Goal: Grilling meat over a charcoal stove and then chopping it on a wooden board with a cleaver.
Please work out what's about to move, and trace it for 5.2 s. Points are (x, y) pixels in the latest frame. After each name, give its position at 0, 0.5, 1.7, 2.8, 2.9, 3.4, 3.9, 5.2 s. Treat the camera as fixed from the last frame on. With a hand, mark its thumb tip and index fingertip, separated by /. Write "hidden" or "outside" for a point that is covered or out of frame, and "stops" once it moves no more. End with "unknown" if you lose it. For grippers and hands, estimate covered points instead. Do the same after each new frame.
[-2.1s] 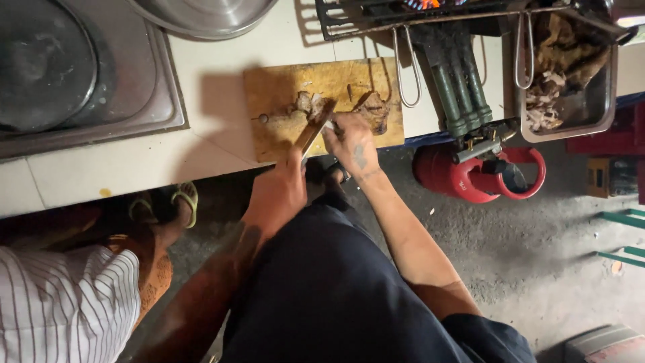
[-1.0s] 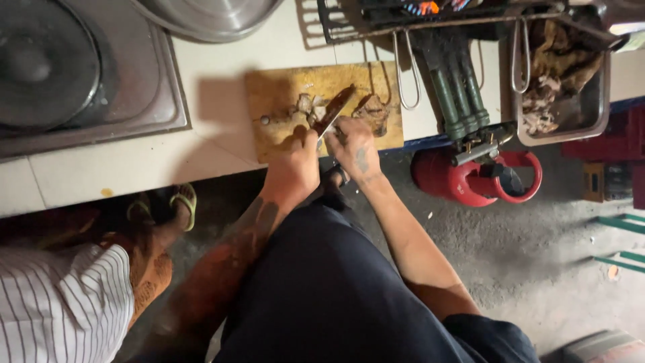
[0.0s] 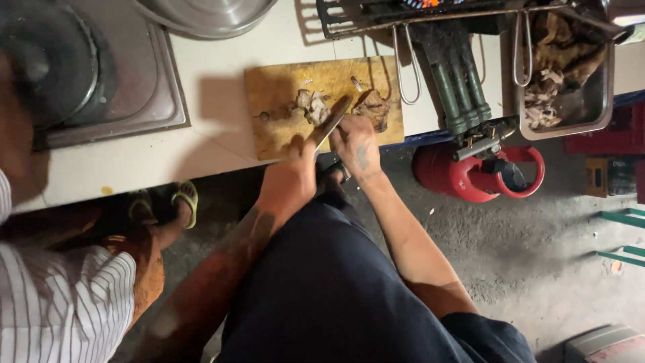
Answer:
steel cleaver with black handle: (330, 123) (321, 131) (304, 132) (270, 122) (265, 123) (269, 124) (295, 134) (589, 94)
pile of chopped meat pieces: (313, 107) (314, 108) (313, 104) (319, 110) (319, 109) (315, 109) (303, 107) (559, 107)
left hand: (317, 159)/(313, 138) (310, 170)/(307, 151) (292, 172)/(287, 150) (268, 160)/(253, 146) (262, 158)/(248, 148) (269, 157)/(258, 148) (294, 160)/(283, 152) (572, 115)/(562, 99)
right hand: (332, 128)/(335, 128) (333, 130)/(335, 127) (319, 124)/(325, 116) (333, 118)/(326, 101) (331, 124)/(333, 98) (322, 137)/(326, 91) (306, 131)/(311, 92) (578, 118)/(595, 101)

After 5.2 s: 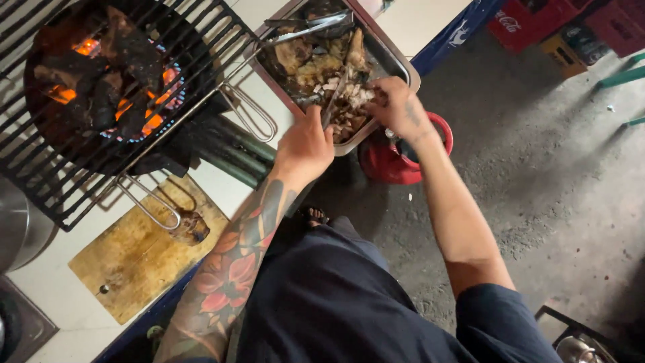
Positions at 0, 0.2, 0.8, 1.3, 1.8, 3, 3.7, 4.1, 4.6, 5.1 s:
steel cleaver with black handle: (334, 100) (343, 102) (322, 117) (298, 134) (106, 303) (120, 294) (120, 296) (128, 289) (146, 268) (140, 296)
browned chunk of grilled meat: (190, 228) (190, 228) (190, 228) (190, 228) (185, 229) (146, 252) (149, 252) (143, 253) (126, 263) (132, 263)
rectangular steel tray: (335, 73) (335, 73) (336, 70) (328, 70) (324, 81) stops
left hand: (331, 128)/(319, 116) (336, 133)/(325, 118) (323, 144)/(311, 117) (297, 182)/(278, 155) (128, 337)/(108, 330) (141, 329)/(123, 316) (139, 330)/(127, 320) (141, 320)/(135, 309) (159, 294)/(153, 286) (153, 334)/(138, 318)
right hand: (368, 107)/(370, 84) (356, 95)/(361, 90) (374, 101)/(377, 86) (383, 85)/(382, 70) (180, 243)/(177, 211) (154, 255)/(148, 244) (149, 240)/(159, 228) (149, 249)/(166, 239) (160, 248)/(171, 238) (180, 239)/(187, 233)

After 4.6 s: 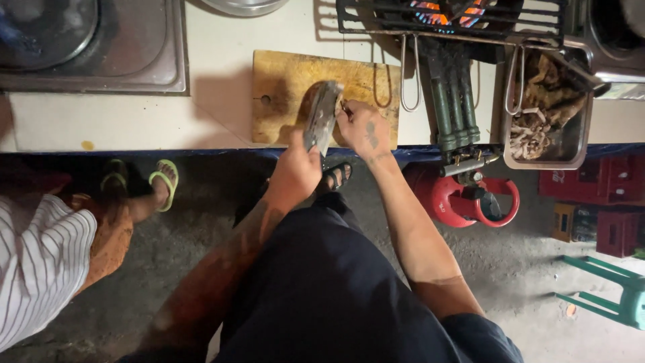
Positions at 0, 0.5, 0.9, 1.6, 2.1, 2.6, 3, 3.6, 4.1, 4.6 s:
steel cleaver with black handle: (321, 119) (315, 138) (335, 130) (329, 127) (338, 125) (341, 123) (353, 122) (343, 120) (338, 132) (330, 114)
small pale slice of meat: hidden (348, 114) (352, 119) (349, 114) (351, 116) (351, 120) (352, 122) (352, 126) (353, 127) (354, 119)
left hand: (313, 149)/(304, 137) (299, 176)/(292, 153) (320, 169)/(313, 148) (311, 164)/(310, 141) (319, 162)/(318, 142) (321, 161)/(322, 140) (331, 155)/(332, 134) (322, 157)/(324, 136) (324, 169)/(319, 149) (314, 146)/(305, 130)
right hand: (339, 114)/(343, 113) (354, 121)/(354, 121) (349, 117)/(354, 111) (348, 118)/(352, 114) (351, 118)/(353, 116) (350, 122)/(354, 117) (351, 123)/(354, 123) (352, 125)/(355, 120) (351, 126)/(354, 123) (369, 122)/(369, 113)

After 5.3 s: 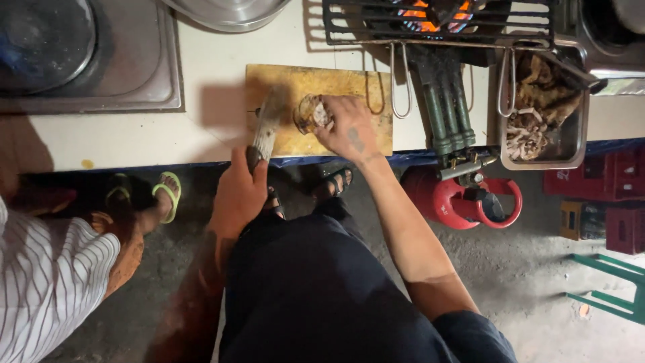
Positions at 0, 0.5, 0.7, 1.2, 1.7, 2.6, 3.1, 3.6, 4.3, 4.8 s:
steel cleaver with black handle: (267, 126) (272, 125) (271, 122) (286, 128) (294, 113) (300, 105) (295, 123) (295, 117) (255, 128) (277, 125)
browned chunk of grilled meat: (311, 113) (303, 112) (304, 110) (297, 107) (298, 107) (291, 109) (292, 108) (290, 107) (281, 109) (301, 107)
bony scrap of meat: hidden hidden hidden hidden hidden hidden hidden (314, 100) (361, 91) (361, 91)
left hand: (263, 163)/(247, 150) (266, 172)/(255, 151) (267, 170)/(255, 149) (276, 178)/(268, 161) (286, 161)/(277, 146) (291, 146)/(282, 123) (287, 167)/(281, 146) (285, 157)/(278, 134) (258, 171)/(241, 153) (276, 170)/(266, 148)
right hand: (315, 131)/(322, 99) (314, 127)/(301, 101) (304, 126)/(313, 98) (301, 124)/(307, 119) (302, 124)/(310, 119) (301, 124)/(307, 115) (305, 126)/(311, 113) (311, 116)/(315, 98) (301, 127)/(276, 110) (297, 122)/(301, 105)

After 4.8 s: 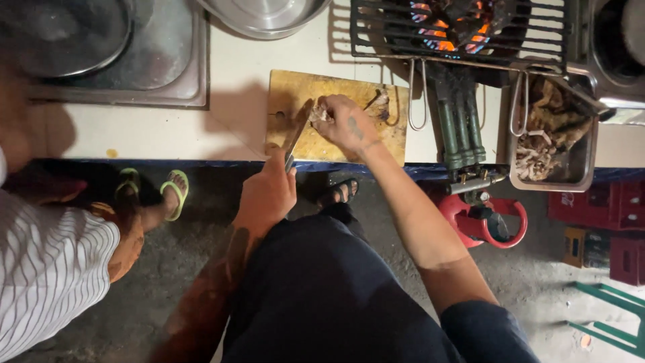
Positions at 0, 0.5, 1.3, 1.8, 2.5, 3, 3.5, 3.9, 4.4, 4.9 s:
steel cleaver with black handle: (297, 129) (315, 113) (318, 110) (313, 126) (313, 122) (326, 123) (321, 131) (316, 137) (329, 132) (284, 126)
browned chunk of grilled meat: (321, 114) (320, 117) (323, 119) (323, 119) (322, 119) (319, 116) (323, 114) (325, 117) (320, 115) (336, 119)
left hand: (293, 172)/(284, 151) (303, 155)/(296, 136) (306, 151)/(300, 130) (301, 168)/(295, 143) (299, 165)/(296, 142) (309, 162)/(309, 140) (308, 171)/(306, 149) (299, 173)/(294, 151) (317, 170)/(314, 152) (273, 158)/(264, 152)
right hand: (315, 129)/(320, 113) (316, 126)/(325, 124) (320, 125)/(325, 119) (322, 125)/(327, 119) (323, 130)/(330, 116) (329, 131)/(334, 126) (329, 131)/(336, 125) (332, 134)/(341, 120) (335, 124)/(343, 124) (361, 143)/(370, 131)

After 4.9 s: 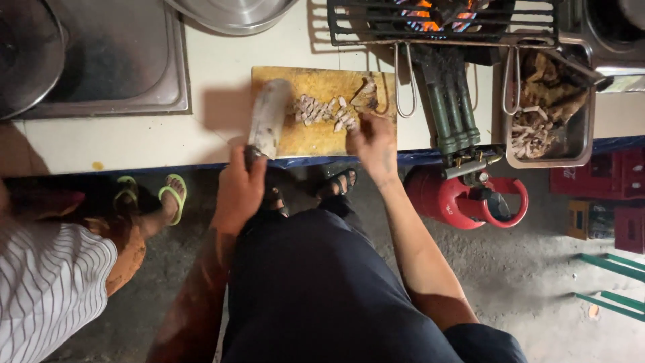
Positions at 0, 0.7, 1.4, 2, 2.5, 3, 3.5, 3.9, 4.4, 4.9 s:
steel cleaver with black handle: (267, 123) (310, 128) (346, 119) (561, 132) (565, 123) (557, 150) (340, 131) (348, 97) stops
browned chunk of grilled meat: (321, 111) (319, 106) (369, 88) (566, 135) (541, 136) stops
rectangular steel tray: (548, 106) (548, 106) (548, 106) (548, 106) (548, 106) (539, 104) (529, 104) stops
metal tongs: (577, 68) (577, 68) (577, 68) (577, 68) (577, 68) (577, 68) (577, 68) (558, 55) (609, 33) (578, 96)
left hand: (259, 157)/(250, 151) (300, 154)/(297, 156) (339, 155)/(337, 146) (556, 143)/(550, 132) (557, 143)/(551, 125) (558, 177)/(551, 154) (351, 173)/(348, 157) (364, 143)/(355, 133) (478, 178)/(479, 171) (570, 136)/(555, 115)
right hand: (349, 134)/(357, 120) (328, 129)/(332, 94) (370, 114)/(387, 71) (550, 142)/(562, 123) (574, 146)/(580, 132) (589, 146)/(605, 137) (596, 111)/(599, 122) (576, 62)/(577, 60) (599, 66)/(604, 63) (567, 123)/(559, 120)

